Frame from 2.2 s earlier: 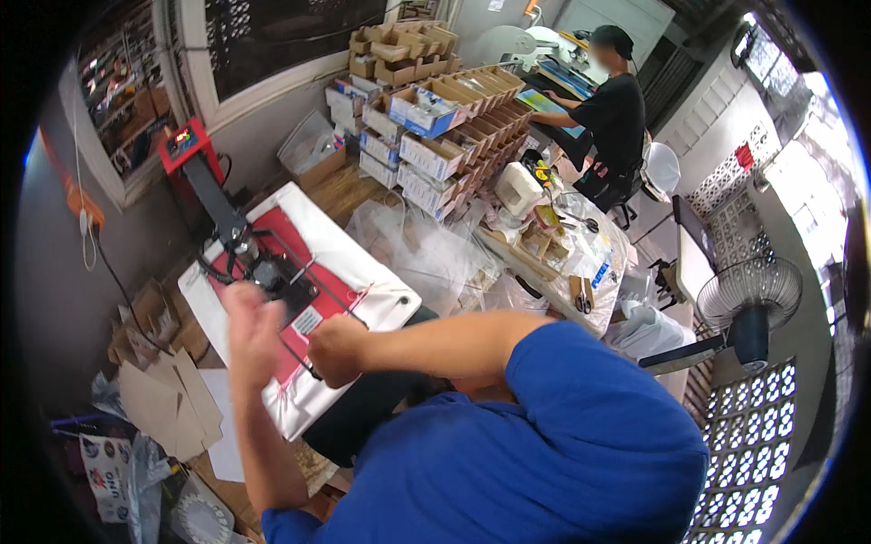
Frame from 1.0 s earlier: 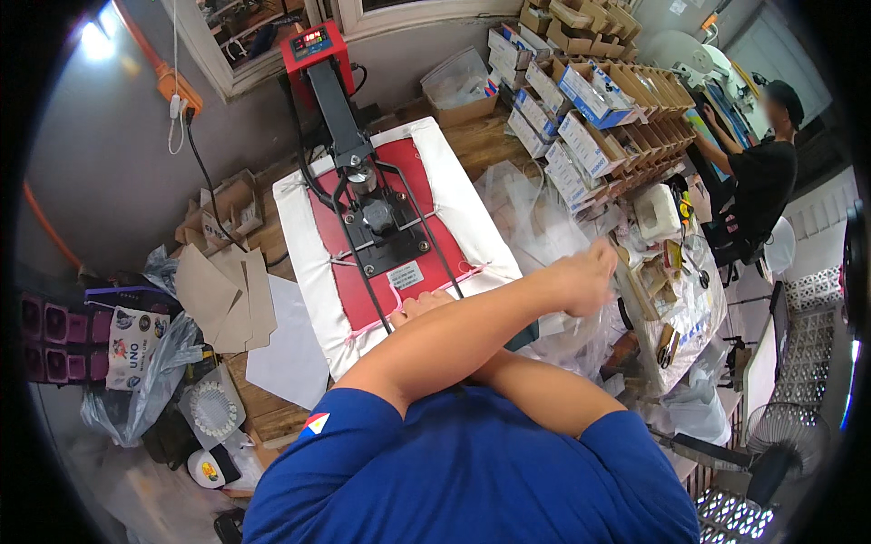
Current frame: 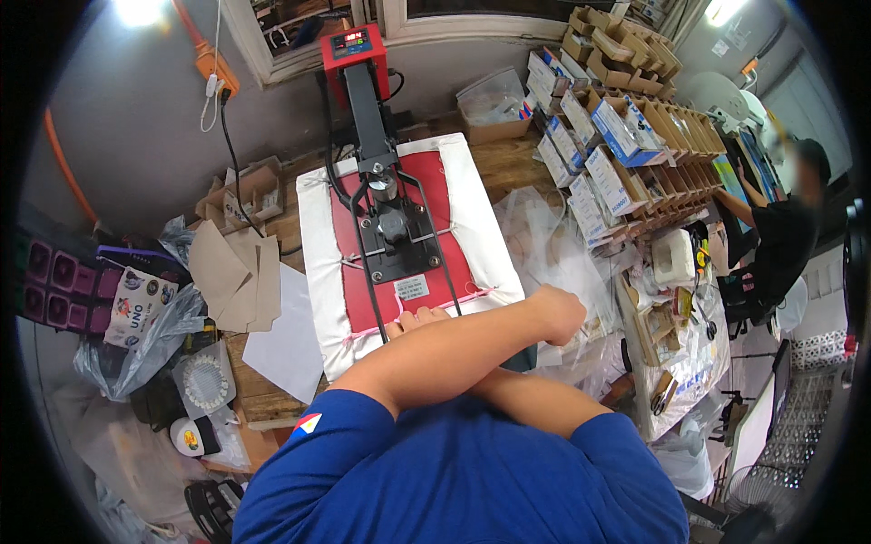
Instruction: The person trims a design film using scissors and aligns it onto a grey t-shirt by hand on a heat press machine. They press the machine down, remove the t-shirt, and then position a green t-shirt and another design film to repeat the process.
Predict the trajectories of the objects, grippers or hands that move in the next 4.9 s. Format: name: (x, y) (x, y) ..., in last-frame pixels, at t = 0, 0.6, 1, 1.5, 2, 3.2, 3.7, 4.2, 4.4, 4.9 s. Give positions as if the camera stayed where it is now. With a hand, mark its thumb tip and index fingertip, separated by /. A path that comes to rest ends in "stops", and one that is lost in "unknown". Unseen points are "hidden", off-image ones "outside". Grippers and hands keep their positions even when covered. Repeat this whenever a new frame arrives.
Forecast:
left hand: (558, 336)/(560, 323) (563, 339)/(568, 324) (562, 336)/(565, 323) (560, 333)/(565, 326) (244, 76)/(247, 75) (549, 218)/(548, 204) (578, 318)/(585, 307) (578, 327)/(586, 314) (579, 329)/(588, 311) (584, 335)/(594, 315)
right hand: (397, 351)/(402, 333) (400, 350)/(400, 331) (401, 348)/(404, 334) (409, 350)/(409, 332) (424, 369)/(436, 360) (435, 369)/(441, 354) (418, 359)/(411, 339) (414, 358)/(405, 337) stops

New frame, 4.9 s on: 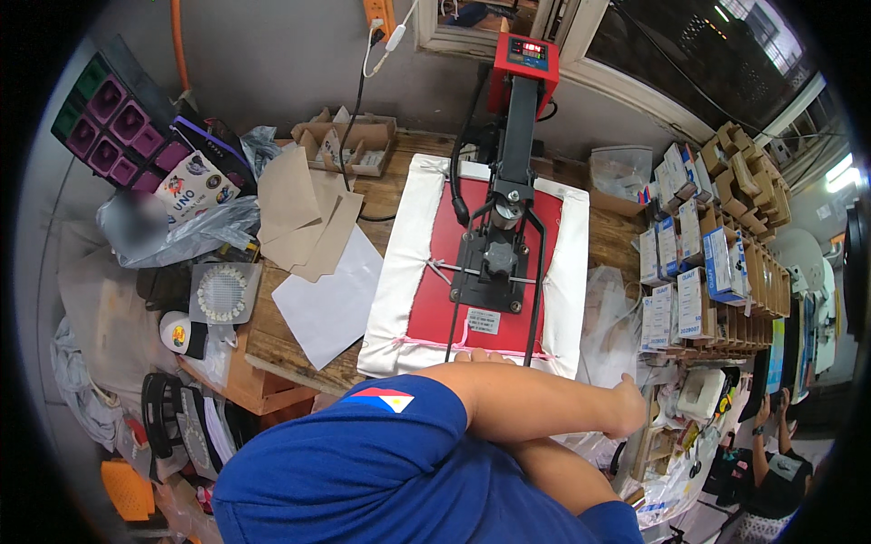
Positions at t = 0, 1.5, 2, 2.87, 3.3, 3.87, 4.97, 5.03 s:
dark green t-shirt: hidden (452, 396) (461, 402) (462, 392) (461, 419) (478, 453) (464, 366) (464, 368)
left hand: (605, 431)/(621, 416) (382, 355)/(383, 343) (446, 337)/(445, 318) (323, 308)/(308, 290) (361, 368)/(353, 360) (148, 286)/(144, 252) (438, 231)/(435, 216) (439, 235)/(436, 219)
right hand: (454, 385)/(458, 360) (515, 413)/(528, 398) (495, 438)/(506, 420) (562, 375)/(567, 371) (593, 410)/(601, 403) (780, 414)/(786, 392) (540, 257)/(551, 241) (538, 259)/(549, 242)

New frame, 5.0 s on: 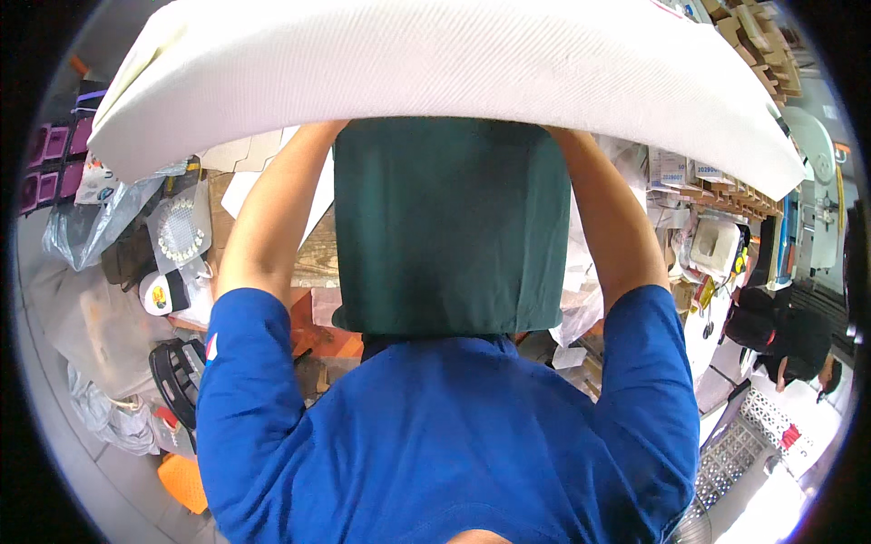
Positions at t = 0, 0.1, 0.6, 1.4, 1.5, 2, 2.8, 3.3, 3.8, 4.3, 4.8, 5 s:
dark green t-shirt: (449, 218) (449, 220) (449, 193) (453, 194) (449, 201) (441, 217) (450, 252) (447, 204) (439, 209) (450, 206) stops
left hand: (384, 68)/(377, 53) (386, 72)/(380, 56) (347, 221)/(352, 222) (303, 276)/(307, 271) (300, 281)/(307, 275) (314, 288)/(321, 282) (310, 315)/(316, 312) (349, 289)/(351, 295) (289, 117)/(312, 115) (296, 116)/(303, 108) (306, 113)/(310, 108) (313, 123)/(297, 124)
right hand: (519, 77)/(529, 60) (517, 80)/(526, 62) (562, 230)/(551, 229) (580, 270)/(577, 277) (579, 273)/(574, 278) (583, 290)/(579, 289) (585, 308)/(580, 312) (539, 297)/(528, 295) (591, 125)/(572, 120) (605, 127)/(600, 120) (604, 134)/(604, 138) (582, 134)/(588, 141)

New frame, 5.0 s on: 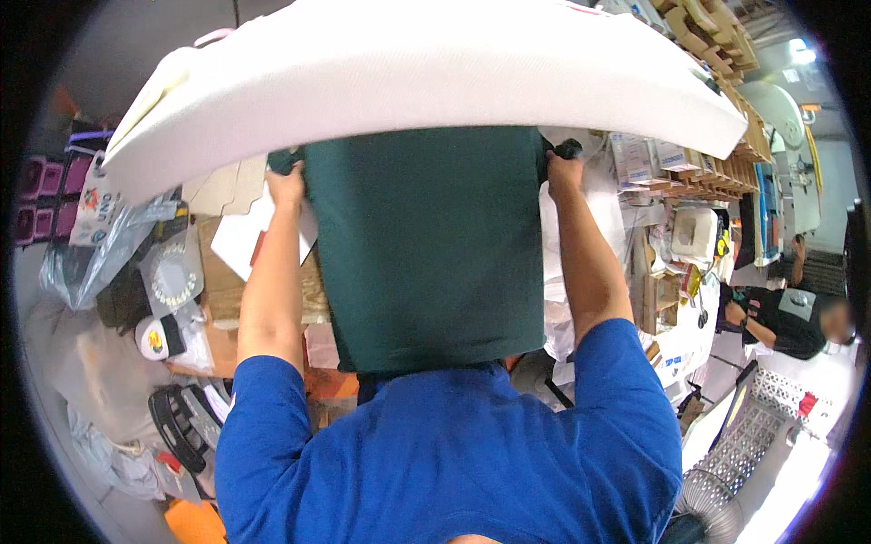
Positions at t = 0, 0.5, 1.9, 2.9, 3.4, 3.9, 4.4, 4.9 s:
dark green t-shirt: (427, 234) (429, 229) (424, 251) stops
design film with floral racket print: (171, 275) (171, 275) (269, 278) (421, 217) (426, 262) (429, 268) (429, 285) (428, 273)
black-handled scissors: (644, 367) (644, 367) (644, 367) (652, 349) (499, 371) (498, 376) (502, 361) (567, 310)
left hand: (298, 166)/(283, 169) (341, 305)/(355, 304) (229, 305)/(232, 300) (446, 264)/(452, 231) (458, 320)/(462, 282) (486, 322)/(495, 316) (490, 336)/(498, 331) (466, 325)/(441, 283)
right hand: (544, 151)/(551, 156) (545, 279)/(523, 285) (560, 354)/(562, 358) (637, 352)/(649, 348) (484, 371)/(485, 353) (484, 369)/(485, 353) (492, 344)/(491, 331) (553, 302)/(556, 287)

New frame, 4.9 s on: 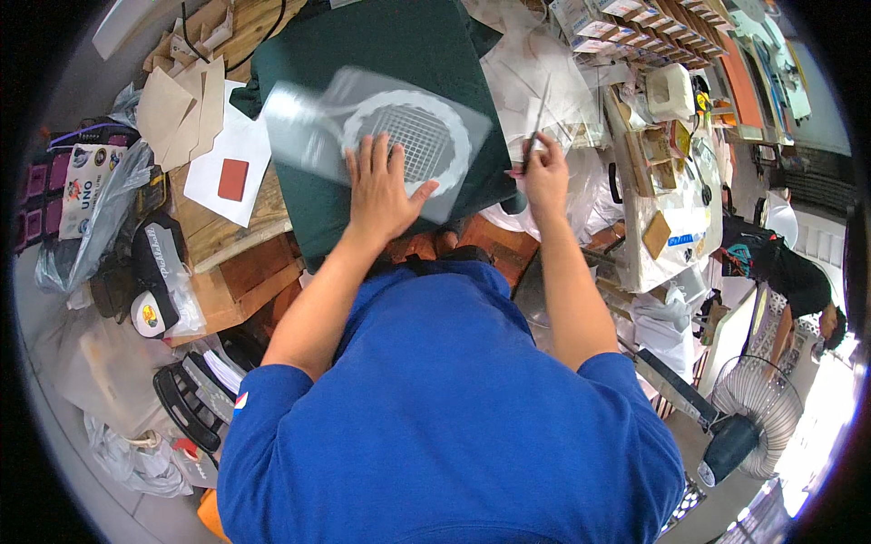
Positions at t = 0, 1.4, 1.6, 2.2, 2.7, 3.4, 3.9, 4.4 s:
design film with floral racket print: (381, 139) (411, 106) (412, 110) (416, 111) (419, 108) (401, 107) stops
black-handled scissors: (533, 133) (474, 203) (475, 202) (477, 154) (497, 176) (466, 244) (456, 239) (460, 214)
left hand: (431, 182)/(395, 144) (457, 182)/(464, 175) (458, 184)/(465, 176) (458, 193)/(465, 183) (363, 131)/(368, 128) (410, 205)/(414, 180) (439, 191)/(445, 180) (441, 197)/(449, 190)
right hand: (525, 149)/(526, 136) (465, 209)/(465, 200) (466, 207)/(466, 198) (473, 147)/(470, 143) (496, 184)/(486, 173) (463, 267)/(462, 247) (447, 250)/(449, 233) (452, 220)/(451, 209)

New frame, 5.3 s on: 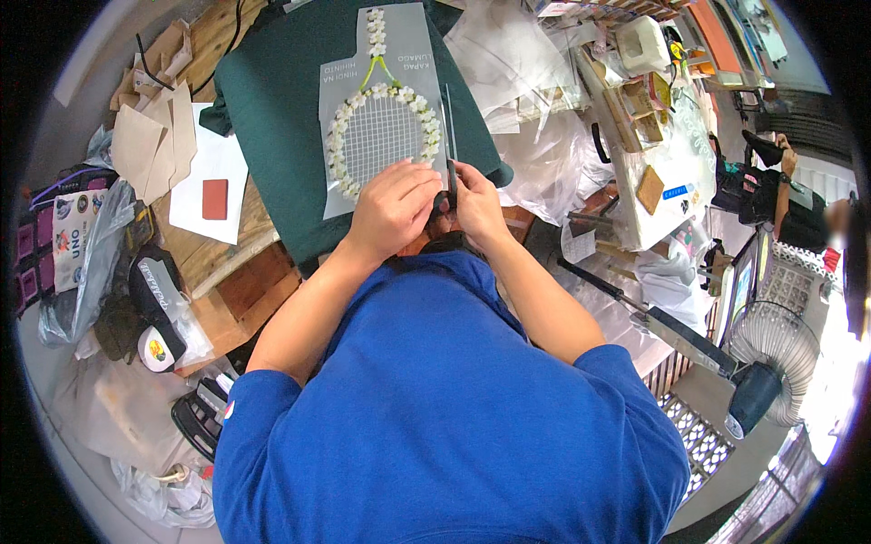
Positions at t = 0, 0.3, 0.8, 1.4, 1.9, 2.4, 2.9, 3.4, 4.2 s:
design film with floral racket print: (381, 116) (386, 130) (388, 114) (348, 131) (366, 105) (365, 111) (376, 101) (374, 103) (353, 96)
black-handled scissors: (450, 163) (452, 149) (547, 76) (579, 107) (638, 10) (637, 104) (647, 125) stops
left hand: (430, 193)/(438, 183) (431, 216)/(438, 207) (369, 186)/(372, 179) (259, 103)/(250, 92) (357, 119)/(328, 95) (378, 151)/(344, 120) (373, 155)/(340, 126) (371, 161)/(344, 131) (338, 185)/(324, 160)
right hand: (448, 172)/(441, 164) (448, 146)/(440, 140) (537, 97)/(544, 88) (572, 125)/(579, 107) (638, 32)/(644, 19) (636, 125)/(640, 119) (473, 147)/(462, 125) (483, 135)/(474, 124) (409, 156)/(417, 171)

